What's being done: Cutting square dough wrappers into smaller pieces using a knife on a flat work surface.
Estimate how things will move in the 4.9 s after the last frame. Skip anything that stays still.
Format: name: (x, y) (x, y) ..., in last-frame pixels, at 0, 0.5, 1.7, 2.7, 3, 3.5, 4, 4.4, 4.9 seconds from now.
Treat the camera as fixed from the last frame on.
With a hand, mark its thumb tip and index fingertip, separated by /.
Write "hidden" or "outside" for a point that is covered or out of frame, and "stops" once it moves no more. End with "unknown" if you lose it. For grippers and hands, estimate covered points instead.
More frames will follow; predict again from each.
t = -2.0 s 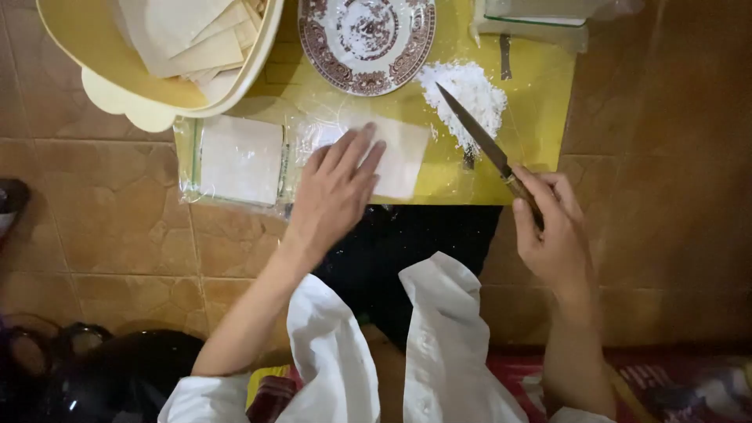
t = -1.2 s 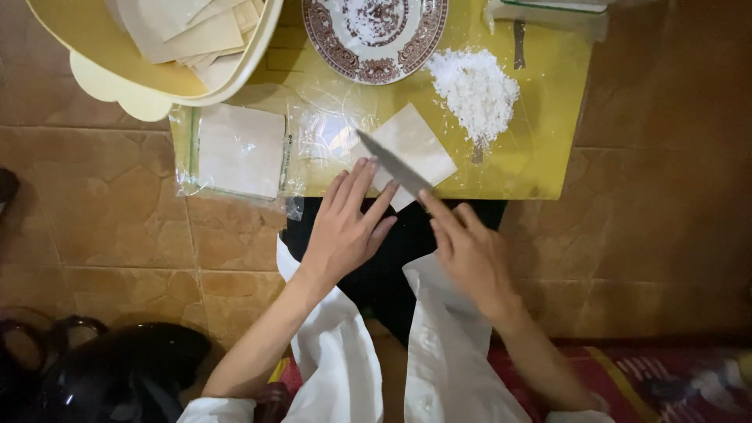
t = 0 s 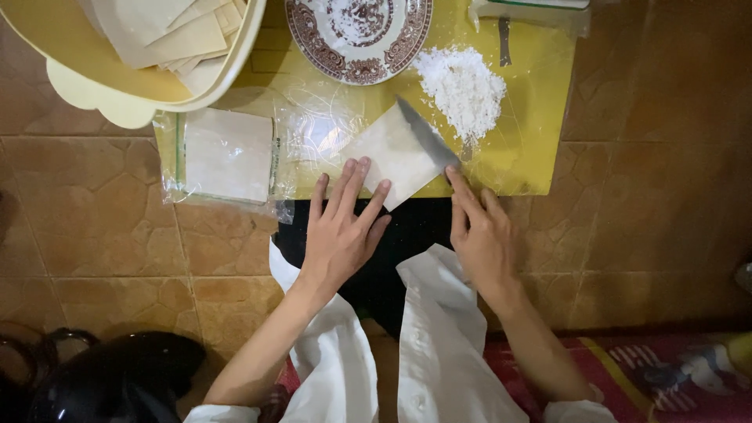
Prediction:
kitchen knife with wooden handle: (442, 155) (416, 165) (445, 145) (412, 169) (445, 149) (405, 189) (444, 160) (470, 143) (472, 141)
left hand: (388, 215)/(390, 184) (387, 212)/(390, 182) (386, 217)/(391, 183) (394, 216)/(395, 178) (392, 217)/(396, 178) (387, 226)/(398, 191) (386, 220)/(398, 189) (401, 196)/(395, 181) (374, 160)/(374, 159)
right hand: (456, 200)/(445, 169) (433, 210)/(420, 180) (458, 191)/(448, 161) (433, 211)/(417, 182) (462, 196)/(451, 164) (431, 227)/(415, 205) (462, 205)/(449, 175) (489, 197)/(482, 166) (491, 194)/(484, 162)

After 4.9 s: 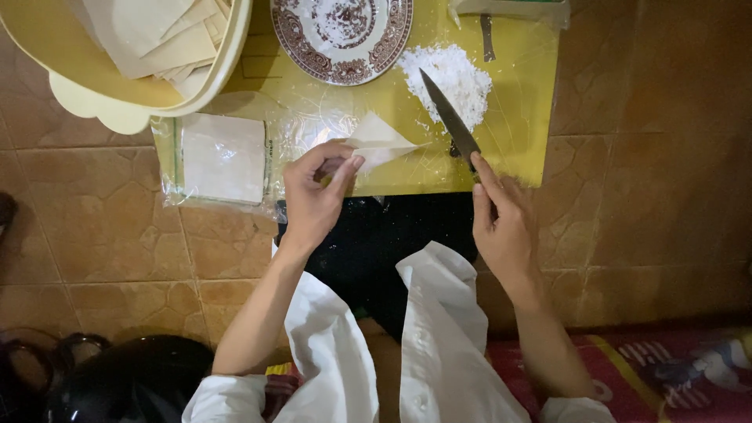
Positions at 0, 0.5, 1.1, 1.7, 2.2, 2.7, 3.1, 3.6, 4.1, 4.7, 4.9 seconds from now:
kitchen knife with wooden handle: (459, 135) (451, 134) (439, 136) (392, 173) (408, 146) (417, 144) (416, 149) (407, 165) (413, 161) (443, 139) (447, 137)
left hand: (363, 157)/(362, 156) (366, 175)/(362, 165) (407, 201)/(374, 152) (374, 207)/(361, 169) (375, 200)/(362, 167) (375, 202)/(361, 167) (374, 204)/(361, 168) (379, 202)/(360, 166) (378, 203)/(363, 165) (374, 202)/(360, 167) (372, 192)/(365, 167)
right hand: (480, 187)/(472, 155) (454, 187)/(467, 165) (458, 188)/(458, 151) (414, 211)/(400, 185) (432, 189)/(416, 163) (438, 188)/(425, 161) (439, 190)/(423, 166) (428, 202)/(411, 178) (436, 199)/(420, 177) (463, 187)/(451, 157) (465, 183)/(457, 151)

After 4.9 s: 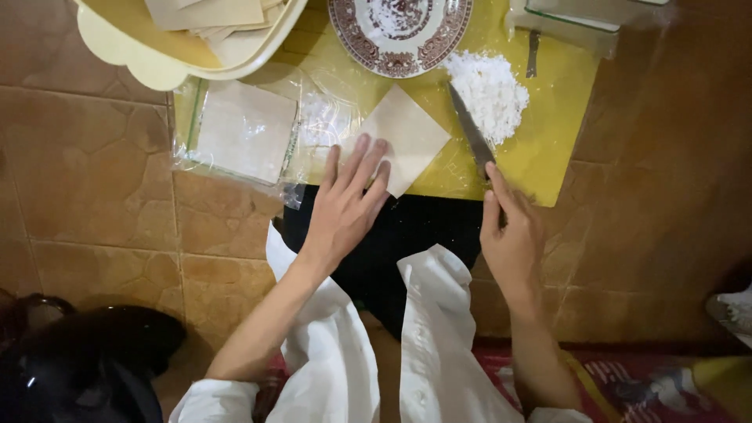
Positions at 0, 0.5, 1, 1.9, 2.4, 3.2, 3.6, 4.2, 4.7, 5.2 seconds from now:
kitchen knife with wooden handle: (479, 147) (498, 138) (428, 167) (435, 158) (450, 150) (481, 145) (441, 156) (437, 156) (450, 149) (425, 177)
square dough wrapper: (397, 140) (383, 157) (376, 145) (405, 134) (408, 134) (405, 136) (406, 138) (405, 139) (406, 139) (389, 139)
left hand: (392, 189)/(392, 164) (353, 141)/(361, 135) (377, 184)/(375, 148) (410, 202)/(396, 166) (411, 202)/(398, 165) (404, 206)/(395, 171) (393, 200)/(391, 173) (390, 205)/(390, 177) (389, 205)/(390, 177) (389, 209)/(393, 171)
right hand: (490, 194)/(488, 162) (507, 191)/(505, 160) (444, 207)/(436, 177) (449, 201)/(440, 173) (463, 195)/(454, 166) (492, 197)/(487, 168) (457, 197)/(444, 171) (453, 198)/(441, 172) (466, 194)/(455, 166) (446, 220)/(434, 194)

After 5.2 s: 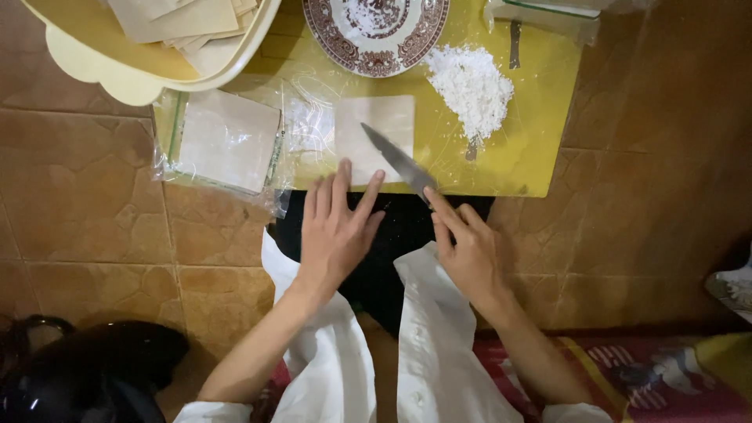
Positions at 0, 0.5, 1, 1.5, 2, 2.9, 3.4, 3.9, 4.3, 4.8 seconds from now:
kitchen knife with wooden handle: (414, 175) (410, 172) (422, 156) (431, 152) (406, 168) (418, 155) (431, 142) (430, 162) (425, 157) (433, 148)
square dough wrapper: (375, 139) (378, 145) (380, 142) (379, 141) (381, 142) (381, 142) (382, 141) (388, 146) stops
left hand: (380, 210)/(381, 171) (389, 207)/(378, 161) (392, 202)/(381, 156) (391, 202)/(381, 157) (394, 201)/(380, 159) (391, 200)/(380, 160) (390, 200)/(381, 159) (396, 198)/(383, 162) (394, 203)/(377, 168) (395, 201)/(377, 165)
right hand: (437, 217)/(424, 192) (429, 211)/(417, 186) (439, 197)/(427, 170) (448, 193)/(436, 167) (427, 210)/(415, 182) (436, 194)/(423, 169) (448, 183)/(436, 156) (448, 204)/(438, 173) (437, 203)/(429, 174) (448, 195)/(440, 166)

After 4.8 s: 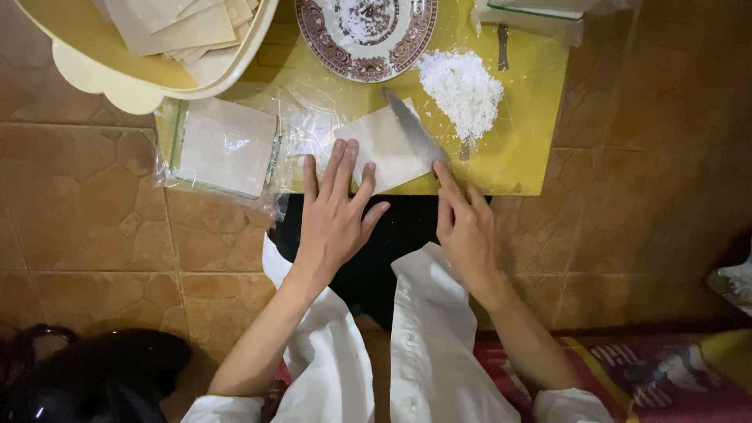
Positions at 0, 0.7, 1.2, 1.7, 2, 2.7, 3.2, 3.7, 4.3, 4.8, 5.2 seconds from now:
kitchen knife with wooden handle: (428, 148) (404, 178) (415, 168) (456, 143) (427, 164) (419, 160) (449, 142) (443, 147) (432, 153) (422, 158) (422, 158)
square dough wrapper: (383, 147) (379, 140) (379, 140) (379, 141) (374, 140) (377, 145) (378, 144) (356, 156) (322, 119) outside outside
left hand: (392, 201)/(373, 166) (395, 204)/(379, 167) (392, 205)/(380, 166) (392, 205)/(380, 167) (401, 208)/(388, 166) (382, 195)/(370, 172) (372, 190)/(369, 173) (332, 145)/(334, 135) (243, 141)/(195, 85) unknown
right hand: (443, 194)/(435, 166) (428, 218)/(413, 193) (436, 210)/(423, 183) (471, 191)/(462, 161) (446, 210)/(436, 176) (434, 204)/(425, 176) (461, 188)/(453, 159) (446, 193)/(446, 161) (309, 129)/(316, 96) (226, 18)/(215, 0) (284, 118)/(270, 103)

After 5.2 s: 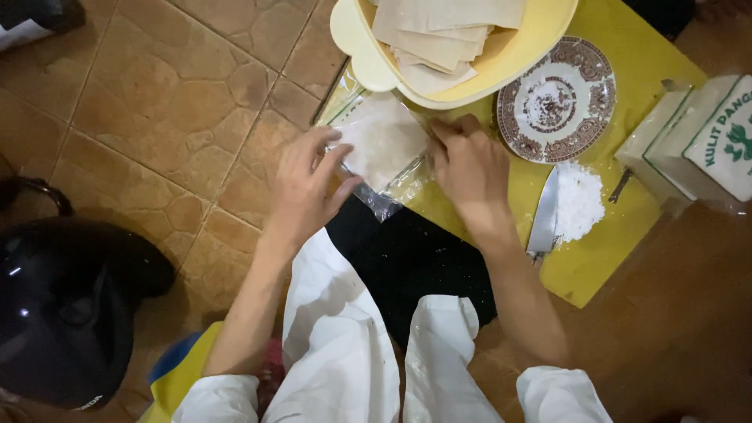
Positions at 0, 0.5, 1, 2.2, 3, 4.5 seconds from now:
square dough wrapper: (381, 139) (378, 140) (479, 171) (499, 206) (493, 208) (500, 196)
left hand: (356, 172)/(350, 145) (357, 176)/(338, 130) (356, 173)/(341, 127) (468, 245)/(474, 228) (467, 229)/(478, 208) (478, 237)/(492, 206)
right hand: (436, 144)/(429, 126) (421, 143)/(422, 137) (510, 181)/(523, 154) (517, 275)/(547, 251) (542, 280)/(556, 256) (537, 278)/(551, 253)

